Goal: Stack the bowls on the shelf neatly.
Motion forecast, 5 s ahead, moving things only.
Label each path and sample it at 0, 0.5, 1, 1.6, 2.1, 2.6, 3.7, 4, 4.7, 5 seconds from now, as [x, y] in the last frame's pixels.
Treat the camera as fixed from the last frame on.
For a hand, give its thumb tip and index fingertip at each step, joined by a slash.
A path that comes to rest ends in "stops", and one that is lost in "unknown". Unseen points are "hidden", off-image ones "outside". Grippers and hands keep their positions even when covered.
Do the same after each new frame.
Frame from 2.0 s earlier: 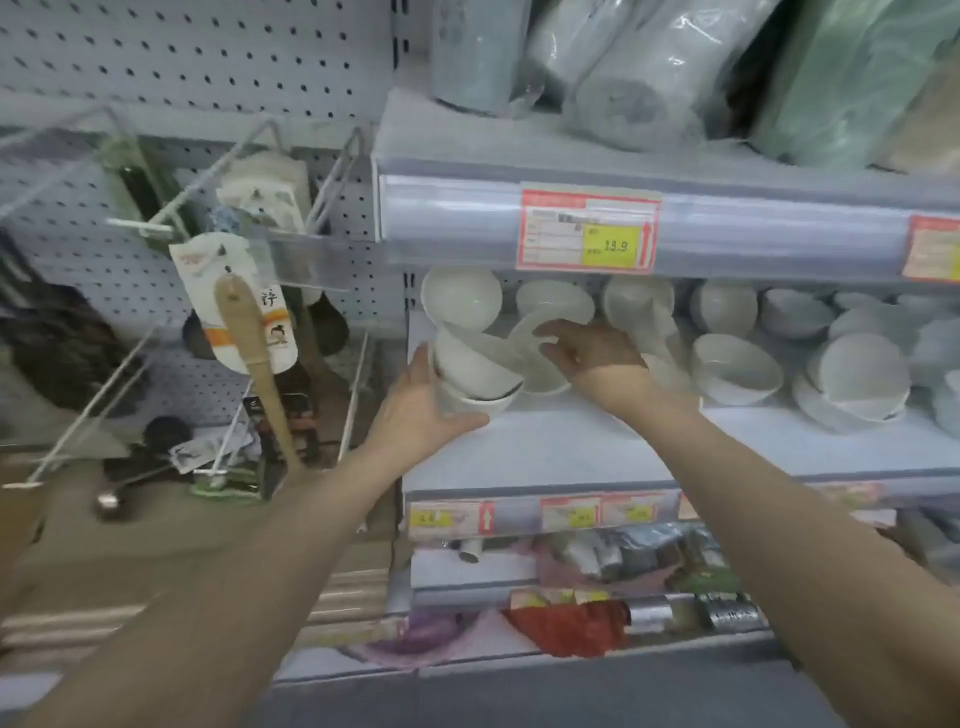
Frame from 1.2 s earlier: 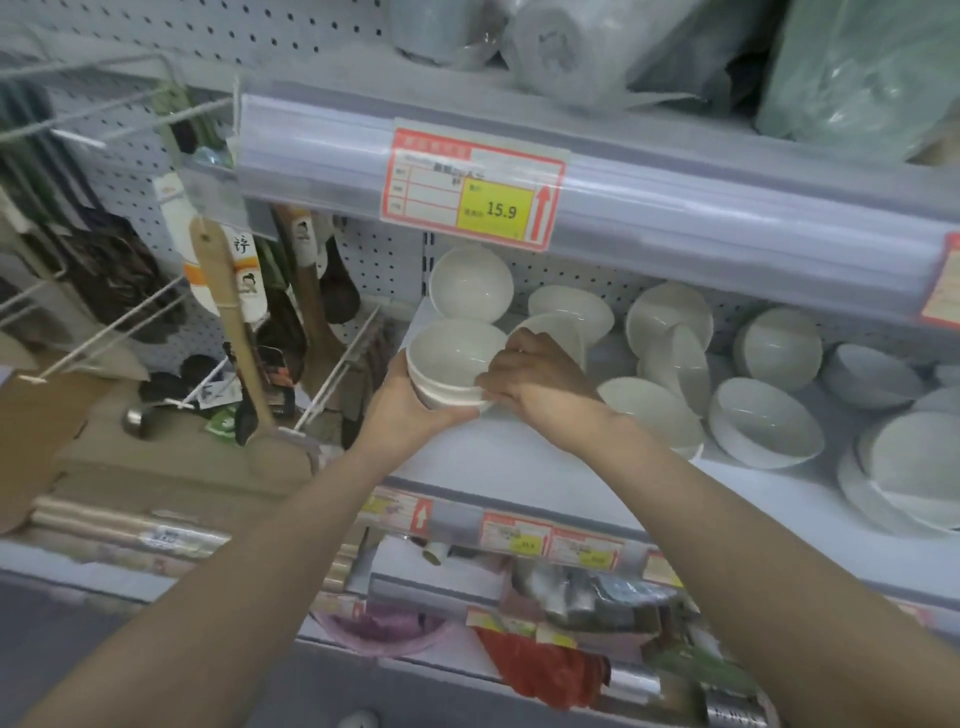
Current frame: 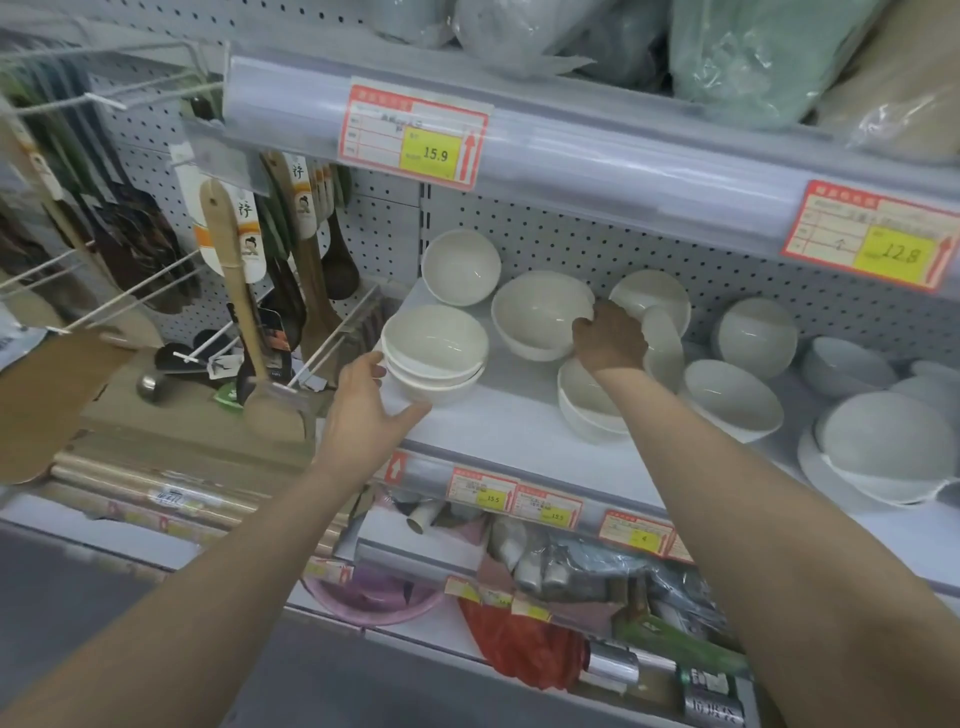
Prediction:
cream ceramic bowl: [542, 315] [644, 342] [631, 380] [602, 393] [576, 385] stops
cream ceramic bowl: [663, 345] [663, 345] [663, 345] [663, 345] [663, 345] [644, 351] [448, 319] [437, 332] [436, 342] [436, 342]
short stack of cream bowls: [590, 402] [590, 402] [611, 428] [581, 431] [554, 423] stops
left hand: [426, 405]/[379, 357] [578, 459]/[534, 401] [637, 445]/[568, 384] [604, 449]/[540, 389] [575, 446]/[517, 390] [593, 448]/[530, 387] [451, 399]/[403, 328] [456, 392]/[403, 318] [444, 397]/[394, 373] [485, 415]/[455, 388]
right hand: [587, 321]/[591, 322] [707, 353]/[694, 352] [687, 384]/[669, 374] [650, 389]/[659, 405] [686, 367]/[652, 338] [680, 327]/[674, 324] [511, 323]/[502, 332] [499, 331]/[495, 342] [572, 322]/[561, 305] [657, 330]/[641, 317]

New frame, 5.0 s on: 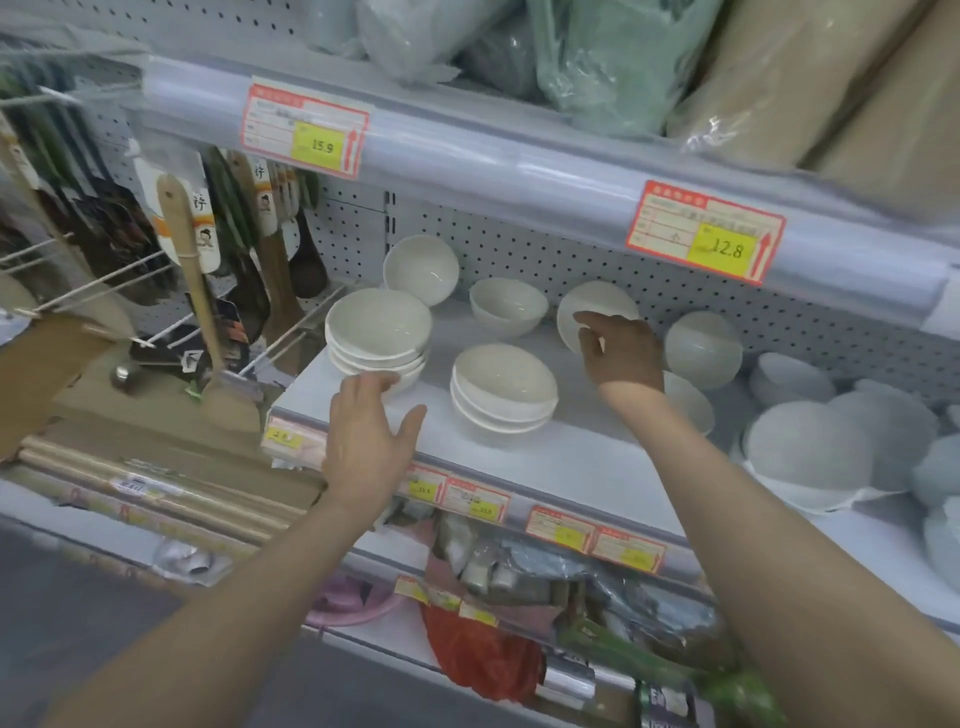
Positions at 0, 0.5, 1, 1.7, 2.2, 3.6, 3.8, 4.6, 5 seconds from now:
cream ceramic bowl: [507, 306] [507, 306] [504, 308] [390, 309] [385, 319] [365, 331] stops
cream ceramic bowl: [420, 269] [420, 269] [420, 269] [420, 269] [420, 269] [461, 247] [452, 249] [378, 297] [381, 299]
left hand: [417, 407]/[390, 381] [413, 378]/[319, 320] [405, 379]/[348, 318] [405, 383]/[348, 316] [389, 383]/[347, 316] [381, 377]/[343, 305] [391, 374]/[352, 308] [378, 353]/[342, 292] [383, 365]/[345, 296]
right hand: [588, 334]/[576, 322] [542, 313]/[543, 306] [537, 312]/[544, 318] [440, 297]/[431, 305] [436, 310]/[432, 303] [492, 275]/[486, 282] [492, 275]/[484, 281] [430, 308]/[422, 317] [429, 296]/[424, 317]

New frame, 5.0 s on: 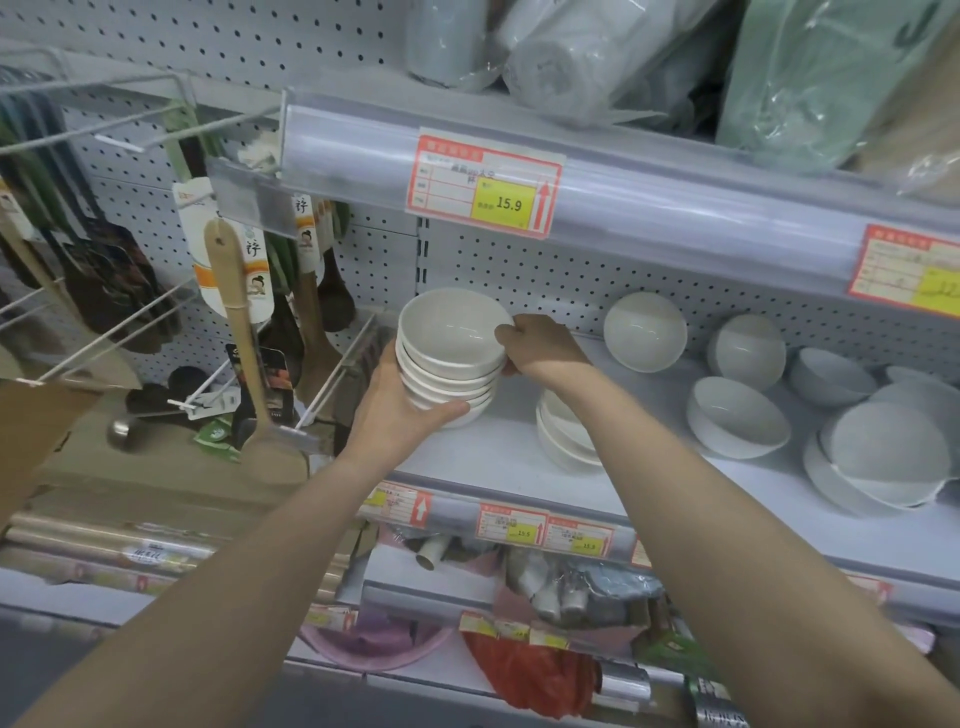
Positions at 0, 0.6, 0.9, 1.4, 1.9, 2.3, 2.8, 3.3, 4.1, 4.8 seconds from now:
cream ceramic bowl: [645, 332] [645, 332] [645, 332] [645, 332] [642, 330] [627, 310] [589, 390] [596, 398] [607, 399] [607, 399]
cream ceramic bowl: [737, 417] [737, 417] [737, 417] [737, 417] [737, 417] [737, 417] [737, 417] [737, 417] [735, 419] [662, 358]
short stack of cream bowls: [567, 453] [567, 453] [567, 453] [567, 453] [574, 446] [575, 449] [575, 452] [581, 451] [586, 452] [596, 453]
left hand: [467, 405]/[412, 333] [466, 400]/[405, 327] [449, 409]/[391, 379] [616, 482]/[533, 392] [625, 462]/[562, 393] [629, 464]/[558, 391] [628, 465]/[558, 396] [627, 468]/[558, 397] [643, 472]/[554, 398] [638, 466]/[567, 398]
right hand: [508, 327]/[501, 349] [503, 327]/[501, 353] [563, 334]/[554, 359] [709, 360]/[699, 347] [687, 349]/[687, 344] [676, 333]/[665, 340] [661, 400]/[642, 404] [653, 401]/[648, 417] [789, 417]/[783, 419] [728, 363]/[710, 380]

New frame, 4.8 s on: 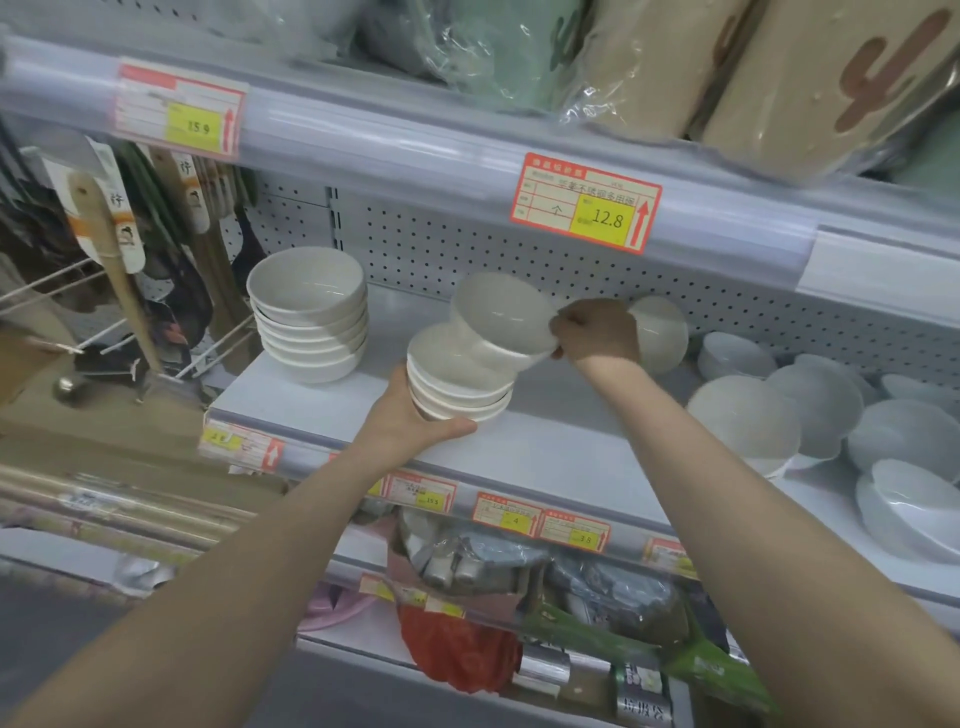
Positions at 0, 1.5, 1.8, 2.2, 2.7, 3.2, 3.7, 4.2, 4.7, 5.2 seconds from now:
cream ceramic bowl: [502, 320] [544, 310] [617, 386] [601, 420] [634, 425] [624, 419] [628, 422] [620, 417] [611, 415] [662, 340]
cream ceramic bowl: [746, 422] [746, 422] [746, 422] [746, 422] [720, 418] [712, 427] [708, 427] [713, 429] [705, 433] [705, 433]
left hand: [474, 423]/[427, 359] [469, 397]/[422, 301] [585, 424]/[591, 362] [600, 476]/[534, 403] [641, 464]/[591, 387] [641, 458]/[561, 386] [643, 465]/[578, 400] [629, 458]/[575, 393] [608, 459]/[549, 394] [644, 467]/[589, 399]
right hand: [567, 326]/[553, 344] [605, 340]/[583, 350] [677, 398]/[672, 407] [669, 418]/[668, 413] [762, 384]/[764, 383] [762, 414]/[755, 417] [753, 417]/[748, 409] [770, 454]/[761, 443] [656, 377]/[646, 383] [707, 344]/[716, 362]

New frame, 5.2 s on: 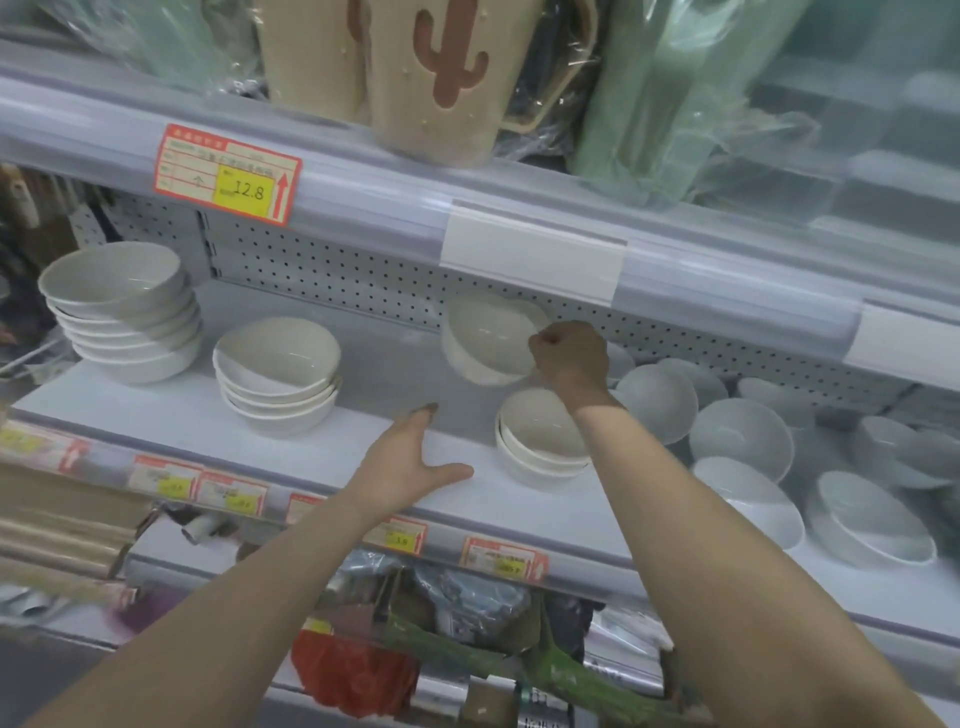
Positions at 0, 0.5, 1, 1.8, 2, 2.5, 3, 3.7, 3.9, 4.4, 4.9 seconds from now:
cream ceramic bowl: [492, 338] [560, 408] [502, 405] [446, 391] [443, 386] stops
cream ceramic bowl: [540, 425] [552, 454] [496, 443] [441, 430] [439, 424] [436, 418] stops
cream ceramic bowl: [535, 470] [546, 466] [497, 458] [442, 447] [440, 440] [436, 437] [424, 434] stops
cream ceramic bowl: [523, 334] [523, 334] [523, 334] [523, 334] [523, 334] [510, 333] [540, 317] [292, 331] [284, 343] [279, 343] [293, 345]
left hand: [472, 466]/[433, 399] [565, 482]/[528, 407] [505, 469]/[468, 388] [449, 459]/[416, 384] [448, 451]/[414, 378] [437, 446]/[404, 371] [441, 443]/[403, 388] [294, 410]/[251, 339] [292, 407]/[253, 344] [291, 405]/[249, 339] [295, 374]/[238, 302]
right hand: [543, 343]/[544, 360] [618, 403]/[618, 422] [550, 392]/[549, 404] [519, 368]/[504, 397] [535, 387]/[527, 398] [540, 365]/[558, 360] [576, 340]/[585, 337] [350, 339]/[337, 328] [341, 350]/[326, 341] [336, 346]/[327, 335] [451, 347]/[455, 317]

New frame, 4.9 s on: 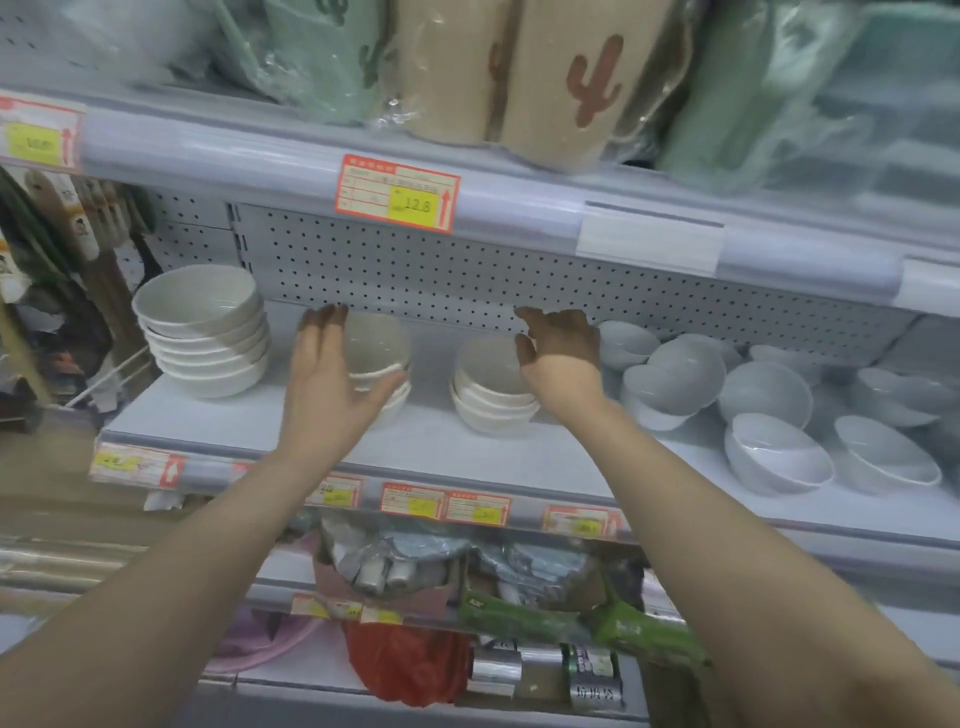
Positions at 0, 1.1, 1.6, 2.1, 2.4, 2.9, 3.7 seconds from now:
white ceramic bowl: [777, 453] [750, 453] [728, 457] [722, 456] [727, 453] [724, 483] [788, 478]
white ceramic bowl: [765, 393] [765, 393] [765, 393] [748, 401] [757, 374] [703, 437] [760, 435]
white ceramic bowl: [883, 455] [883, 455] [883, 455] [883, 455] [883, 455] [883, 455] [864, 454]
left hand: [398, 371]/[338, 311] [684, 487]/[632, 445] [741, 504]/[693, 436] [749, 502]/[691, 429] [751, 501]/[702, 424] [751, 499]/[687, 428] [823, 492]/[745, 435]
right hand: [526, 336]/[522, 309] [814, 454]/[806, 457] [801, 418]/[805, 395] [816, 397]/[811, 388] [825, 398]/[826, 406] [781, 430]/[773, 439] [913, 430]/[912, 428]

